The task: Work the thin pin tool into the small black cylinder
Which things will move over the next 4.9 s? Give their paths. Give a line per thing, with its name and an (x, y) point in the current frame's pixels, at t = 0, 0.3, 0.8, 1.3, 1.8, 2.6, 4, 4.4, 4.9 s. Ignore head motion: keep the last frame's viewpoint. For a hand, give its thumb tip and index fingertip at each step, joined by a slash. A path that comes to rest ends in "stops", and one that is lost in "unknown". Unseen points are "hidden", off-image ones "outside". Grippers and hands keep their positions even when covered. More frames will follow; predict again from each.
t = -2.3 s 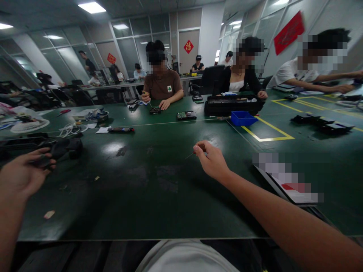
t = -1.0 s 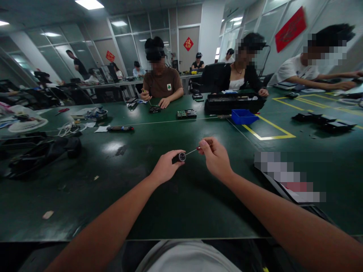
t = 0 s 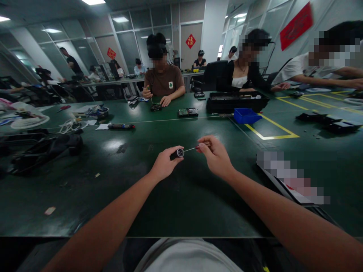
right hand: (199, 144)/(197, 143) (201, 143)/(197, 147) (200, 142)/(199, 144) (204, 137)/(202, 142) (202, 140)/(199, 143) (198, 145)/(195, 145) (200, 140)/(198, 144) (204, 137)/(201, 142) (196, 145)/(194, 147)

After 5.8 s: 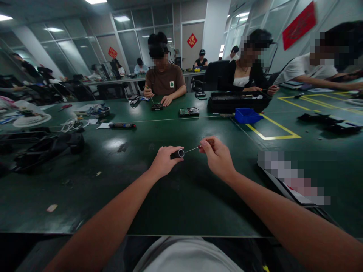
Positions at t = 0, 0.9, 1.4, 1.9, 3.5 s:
small black cylinder: (178, 154) (178, 155) (178, 155) (178, 154) (188, 160)
left hand: (182, 159)/(184, 149) (182, 159)/(184, 149) (182, 160)/(184, 150) (181, 160)/(184, 150) (197, 165)/(198, 163)

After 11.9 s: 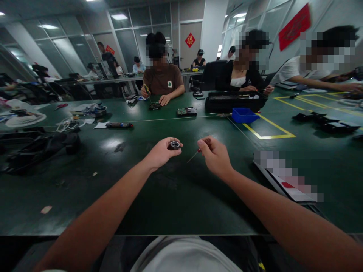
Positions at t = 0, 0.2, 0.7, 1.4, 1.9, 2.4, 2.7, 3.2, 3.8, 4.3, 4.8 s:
small black cylinder: (174, 145) (177, 150) (178, 154) (177, 154) (176, 153) (178, 156) (177, 155) stops
left hand: (182, 152)/(180, 143) (183, 157)/(184, 146) stops
right hand: (199, 140)/(199, 148) (206, 139)/(203, 144) (200, 142)/(198, 145) (196, 147)/(194, 146) (197, 145)/(196, 144) (203, 136)/(201, 142) (200, 140)/(198, 143) (195, 143)/(198, 147) stops

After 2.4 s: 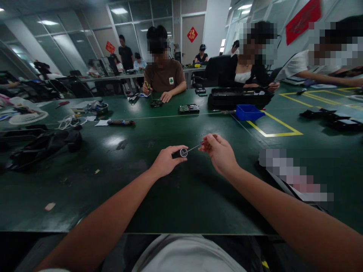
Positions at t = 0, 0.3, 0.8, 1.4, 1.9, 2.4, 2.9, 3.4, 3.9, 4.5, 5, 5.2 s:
right hand: (207, 133)/(204, 139) (204, 138)/(202, 141) (199, 140)/(202, 144) (201, 139)/(200, 147) (203, 140)/(198, 143) (201, 141)/(200, 140) (207, 133)/(203, 138) (202, 139)/(200, 141) (197, 143)/(197, 145) (199, 144)/(195, 142) (198, 143)/(197, 145) (199, 143)/(197, 145)

